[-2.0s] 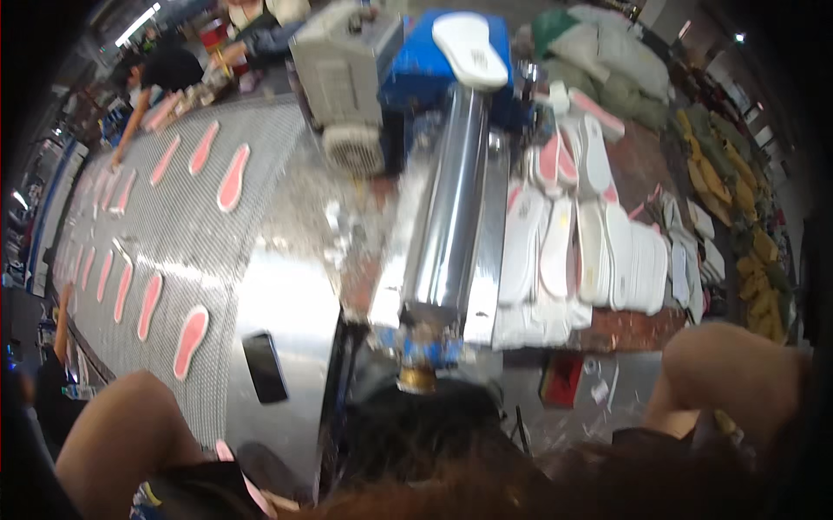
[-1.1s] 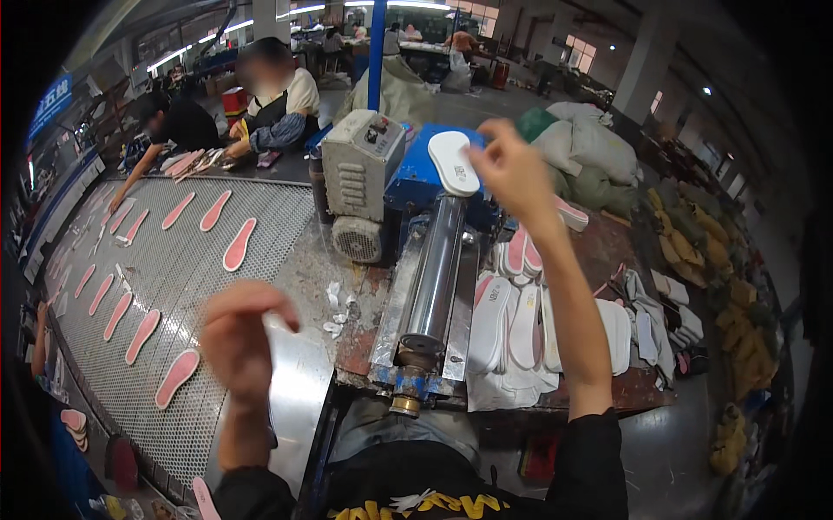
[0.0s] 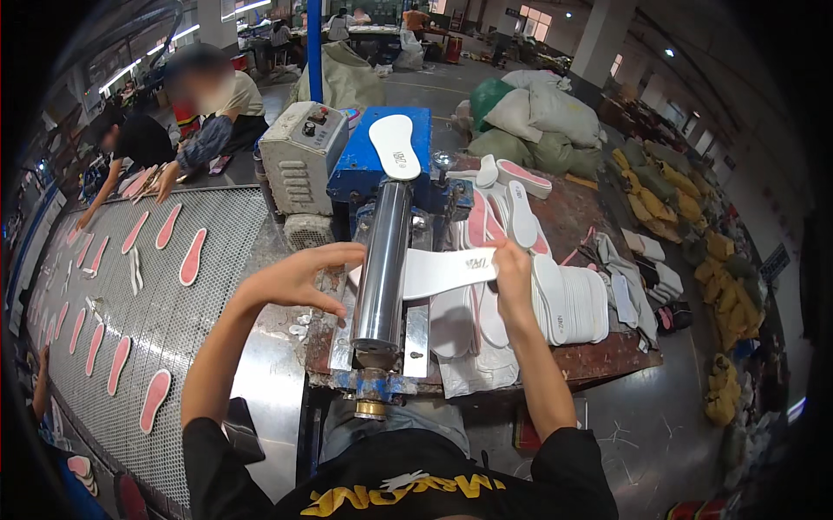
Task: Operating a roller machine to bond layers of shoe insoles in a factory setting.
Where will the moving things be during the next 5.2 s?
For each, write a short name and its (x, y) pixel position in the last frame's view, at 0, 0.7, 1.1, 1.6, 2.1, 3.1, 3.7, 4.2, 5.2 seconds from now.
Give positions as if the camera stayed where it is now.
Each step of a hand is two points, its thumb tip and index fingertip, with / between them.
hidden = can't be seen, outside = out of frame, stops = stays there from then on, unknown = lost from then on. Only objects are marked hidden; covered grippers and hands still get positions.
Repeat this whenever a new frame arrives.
white and pink insole: (429, 272) (260, 270) (197, 326) (220, 295) (246, 255) (232, 246) stops
white and pink insole: hidden hidden hidden hidden (553, 296) (509, 277) (345, 273) (257, 281) (187, 411)
left hand: (345, 312)/(365, 252) (234, 320)/(247, 282) (170, 346)/(188, 342) (199, 313)/(205, 312) (235, 288)/(238, 290) (309, 268)/(316, 249) (313, 297)/(333, 237) (253, 301)/(264, 277) (185, 404)/(193, 399)
right hand: (501, 249)/(486, 248) (482, 288)/(473, 288) (481, 294)/(474, 299) (517, 329)/(510, 331) (572, 342)/(590, 333) (571, 259)/(557, 255) (427, 291)/(412, 295) (476, 315)/(465, 323) (411, 160)/(433, 145)

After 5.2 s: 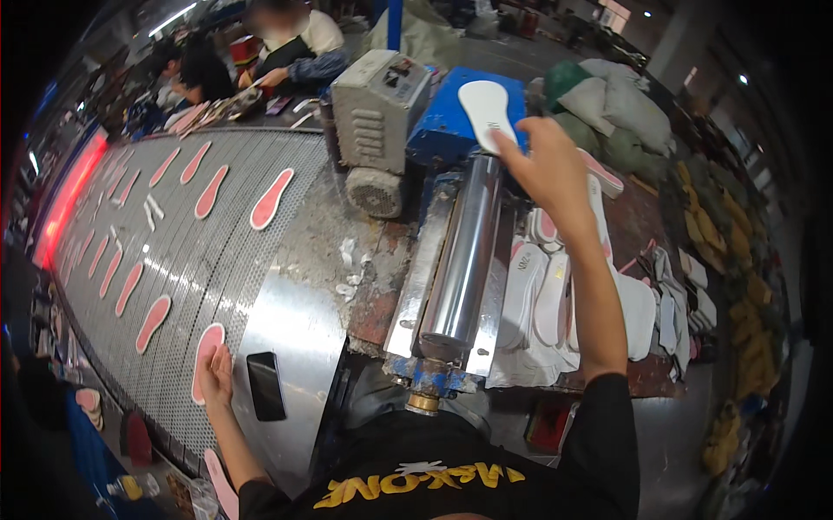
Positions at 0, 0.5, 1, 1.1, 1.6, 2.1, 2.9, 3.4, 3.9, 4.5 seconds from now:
white and pink insole: (208, 361) (193, 351) stops
white and pink insole: (488, 114) (491, 94) (507, 249) (488, 252) (368, 232) (228, 216) (287, 217) (278, 218) (278, 217) (288, 206)
left hand: (207, 353)/(216, 348) (312, 299)/(318, 309) (411, 279)/(434, 214) (409, 280)/(441, 211) (317, 258)/(349, 200) (195, 235)/(236, 232) (263, 241)/(266, 233) (265, 237)/(264, 231) (264, 235)/(265, 229) (268, 231)/(266, 223)
right hand: (503, 135)/(525, 123) (544, 115)/(545, 105) (572, 228)/(557, 233) (557, 244)/(539, 246) (532, 283)/(516, 282) (536, 282)/(525, 287) (569, 319)/(558, 321) (553, 336)/(552, 335) (598, 327)/(618, 328) (597, 332)/(603, 327)

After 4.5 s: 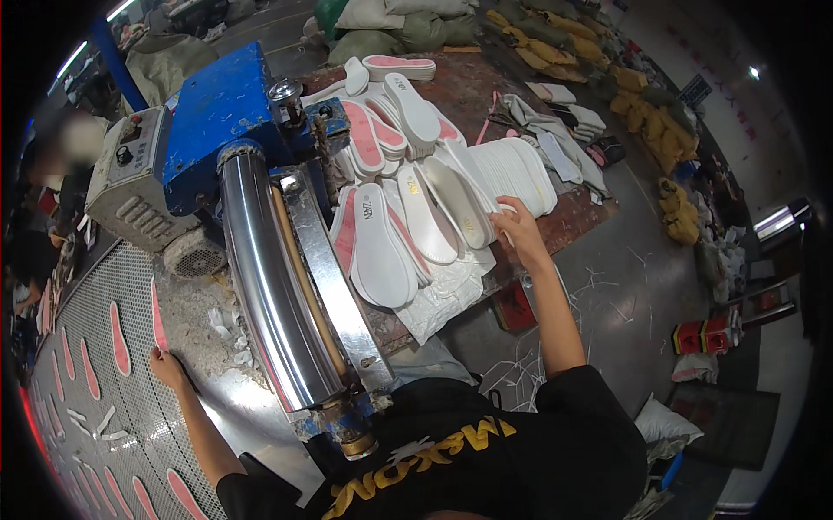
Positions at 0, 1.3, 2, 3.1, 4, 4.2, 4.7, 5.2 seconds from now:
white and pink insole: (158, 316) (139, 337) stops
white and pink insole: (474, 179) (232, 317) (191, 424) (188, 495) stops
thick stack of white insoles: (523, 175) (523, 175) (523, 175) (523, 175) (518, 179) (511, 169) (551, 226) (490, 455)
left hand: (161, 351)/(155, 346) (216, 360)/(192, 286) (195, 426)/(195, 410) (240, 412)/(247, 411) (253, 411)/(248, 405) (256, 414)/(258, 414) outside/(415, 513) (473, 492)/(457, 441)
right hand: (493, 218)/(497, 207) (347, 285)/(332, 301) (412, 251)/(403, 261) (520, 177)/(537, 165) (492, 210)/(522, 170) (501, 191)/(532, 162) (574, 291)/(512, 250) (535, 441)/(451, 417)

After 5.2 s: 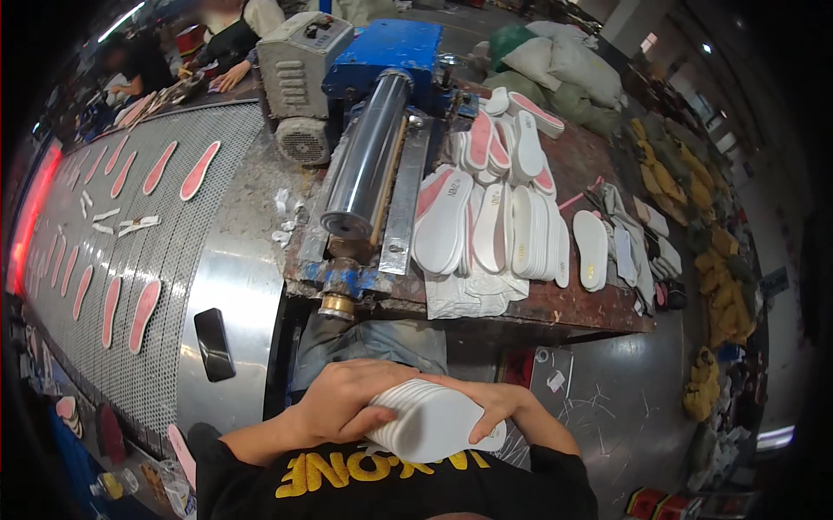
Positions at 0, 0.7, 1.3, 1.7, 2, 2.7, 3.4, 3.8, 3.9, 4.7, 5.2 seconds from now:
thick stack of white insoles: (432, 419) (387, 400) (348, 391) (350, 399) (374, 398) (523, 252) (489, 220) (493, 226) (500, 230) (494, 223) (494, 223)
stack of white and pink insoles: (527, 146) (527, 146) (527, 146) (527, 146) (527, 146) (527, 146) (527, 146) (527, 146) (527, 146) (525, 147) (555, 137)
left hand: (401, 419)/(416, 377) (402, 413)/(397, 351) (342, 400)/(348, 354) (353, 401)/(364, 353) (359, 412)/(376, 360) (371, 360)/(372, 368) (365, 352)/(363, 359) (280, 344)/(280, 336) (266, 338)/(267, 331) (268, 306)/(268, 312) (266, 307)/(266, 314)
right hand: (477, 444)/(417, 380) (400, 407)/(368, 354) (406, 372)/(371, 361) (375, 431)/(343, 389) (399, 413)/(385, 353) (546, 276)/(518, 263) (504, 224)/(493, 228) (505, 238)/(507, 241) (510, 242)/(509, 244) (530, 146)/(540, 152) (553, 144)/(565, 141)

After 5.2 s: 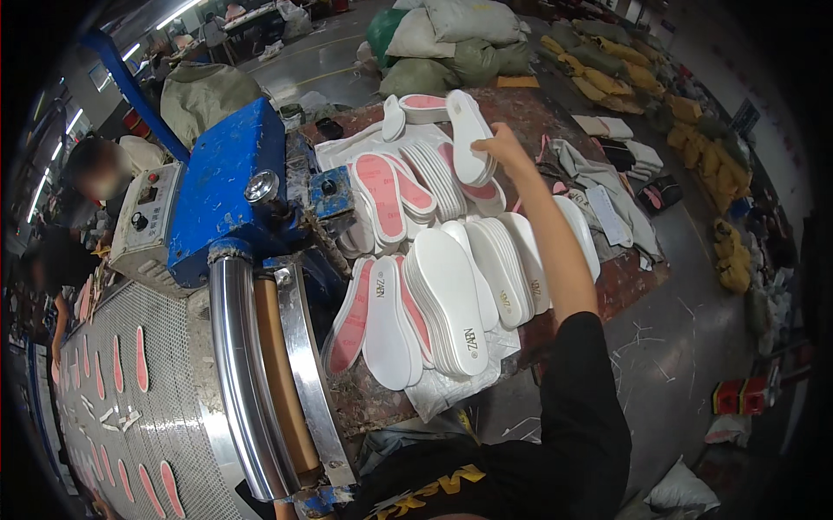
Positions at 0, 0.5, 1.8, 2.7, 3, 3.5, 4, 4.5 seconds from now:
stack of white and pink insoles: (469, 138) (486, 156) (448, 169) (569, 290) (488, 436) outside outside outside
left hand: (284, 459)/(288, 464) (290, 461)/(296, 469) (281, 465)/(290, 479) (326, 481)/(331, 488) outside outside outside outside/(375, 495)
right hand: (471, 142)/(484, 127) (498, 140)/(492, 110) (429, 193)/(454, 147) (613, 305)/(520, 273) unknown

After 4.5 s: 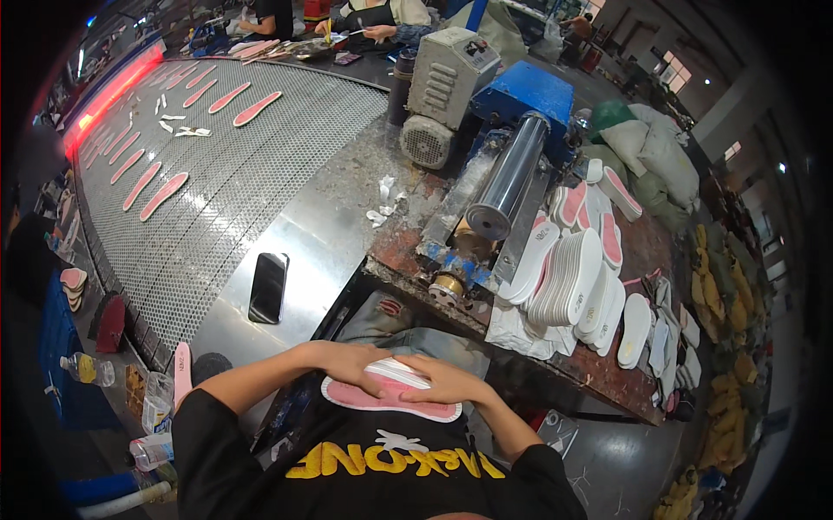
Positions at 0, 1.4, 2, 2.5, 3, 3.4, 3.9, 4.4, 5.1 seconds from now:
stack of white and pink insoles: (392, 387) (558, 201) (557, 80) (553, 85) (548, 77) stops
white and pink insole: hidden hidden hidden (561, 65) (625, 128) (529, 192) (437, 157) (292, 208) (305, 109)
left hand: (380, 399)/(388, 364) (421, 223)/(498, 175) (538, 56)/(546, 72) (529, 81)/(534, 81) (461, 92)/(470, 81) (459, 188)/(497, 150) (378, 175)/(414, 144) (253, 208)/(277, 213) (305, 175)/(307, 185)
right hand: (407, 398)/(399, 359) (601, 309)/(538, 227) (539, 54)/(555, 69) (570, 58)/(578, 67) (649, 174)/(649, 152) (570, 231)/(572, 209) (562, 273)/(562, 254) (555, 301)/(553, 289) (586, 298)/(604, 304)

